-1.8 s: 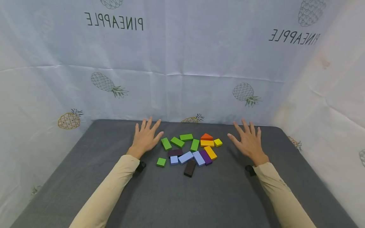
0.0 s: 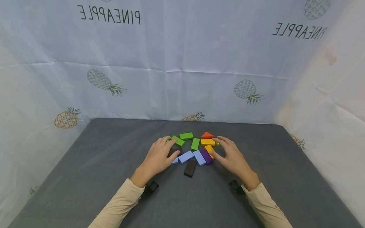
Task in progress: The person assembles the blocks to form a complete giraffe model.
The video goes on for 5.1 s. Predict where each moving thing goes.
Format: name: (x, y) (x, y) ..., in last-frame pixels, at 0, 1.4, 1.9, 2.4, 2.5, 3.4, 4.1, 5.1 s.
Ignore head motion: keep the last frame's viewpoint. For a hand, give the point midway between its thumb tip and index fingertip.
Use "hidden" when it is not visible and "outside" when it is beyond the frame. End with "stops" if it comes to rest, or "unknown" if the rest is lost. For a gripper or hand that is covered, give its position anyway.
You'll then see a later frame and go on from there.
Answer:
light blue rectangular block: (199, 158) (199, 158) (200, 158) (203, 165) (204, 166) (203, 176) (198, 178) (194, 178)
left hand: (178, 148) (191, 170) (188, 174) stops
right hand: (213, 148) (198, 165) (200, 167) (204, 170) (204, 170) (202, 180) stops

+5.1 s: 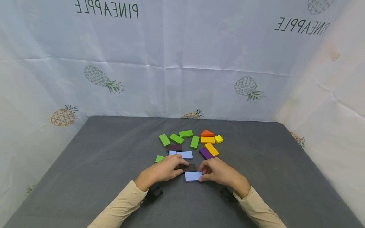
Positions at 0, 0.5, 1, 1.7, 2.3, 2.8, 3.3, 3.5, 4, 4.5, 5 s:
light blue rectangular block: (194, 177) (190, 177) (188, 178) (185, 180) (182, 182) stops
purple rectangular block: (206, 155) (206, 155) (206, 155) (206, 154) (207, 160) (206, 164) (206, 168) (205, 170) (203, 178) (201, 180) (200, 183)
left hand: (186, 171) (188, 176) (187, 177) (184, 179) (181, 182) stops
right hand: (199, 179) (196, 179) (198, 173) (207, 162) (209, 164) (206, 167) (205, 172) (204, 173) (201, 181) unknown

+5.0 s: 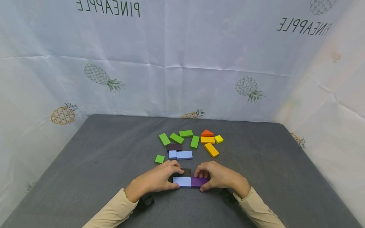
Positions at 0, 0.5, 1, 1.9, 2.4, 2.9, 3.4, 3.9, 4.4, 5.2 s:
yellow rectangular block: (212, 150) (212, 150) (212, 150) (211, 150) (210, 151) (210, 157) (207, 161) (202, 168) (200, 171) (199, 173)
right hand: (198, 186) (197, 187) (200, 170) (213, 155) (214, 156) (209, 159) (206, 163) (200, 170) (197, 172) (195, 178)

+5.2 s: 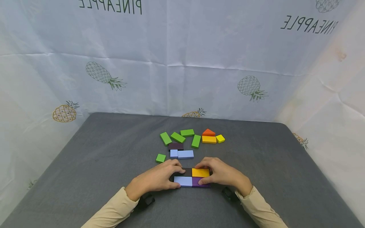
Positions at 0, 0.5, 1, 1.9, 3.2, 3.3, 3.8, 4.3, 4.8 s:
light blue rectangular block: (186, 155) (186, 155) (186, 155) (186, 154) (193, 152) (195, 153) (200, 158) (205, 167) (207, 176)
right hand: (196, 178) (196, 178) (194, 169) (184, 158) (189, 154) (191, 154) (196, 159) (201, 167) (203, 177)

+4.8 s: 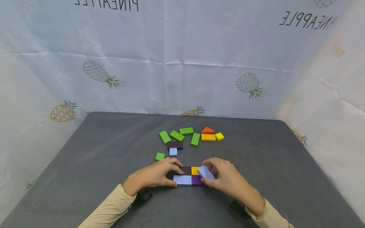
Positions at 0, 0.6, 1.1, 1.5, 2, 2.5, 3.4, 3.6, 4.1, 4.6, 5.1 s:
light blue rectangular block: (206, 174) (207, 188) (209, 194) (211, 197) (209, 198) (208, 196) stops
right hand: (202, 175) (202, 191) (205, 199) (207, 203) (209, 204) (209, 202) (206, 200) (206, 196) (206, 192) (205, 188) (196, 171)

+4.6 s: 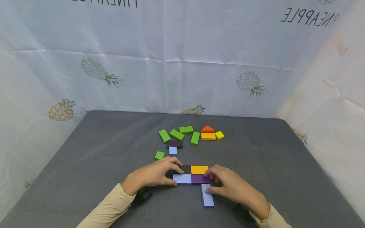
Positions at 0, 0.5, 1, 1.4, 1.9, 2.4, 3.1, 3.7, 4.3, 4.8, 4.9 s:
small light blue square block: (173, 151) (173, 151) (173, 151) (173, 151) (173, 151) (173, 151) (176, 151) (181, 153) (188, 151) (193, 154) (194, 155)
right hand: (205, 187) (196, 170) (187, 159) (182, 157) (177, 154) (174, 152) (176, 153) (180, 157) (186, 155) (191, 158) (193, 159)

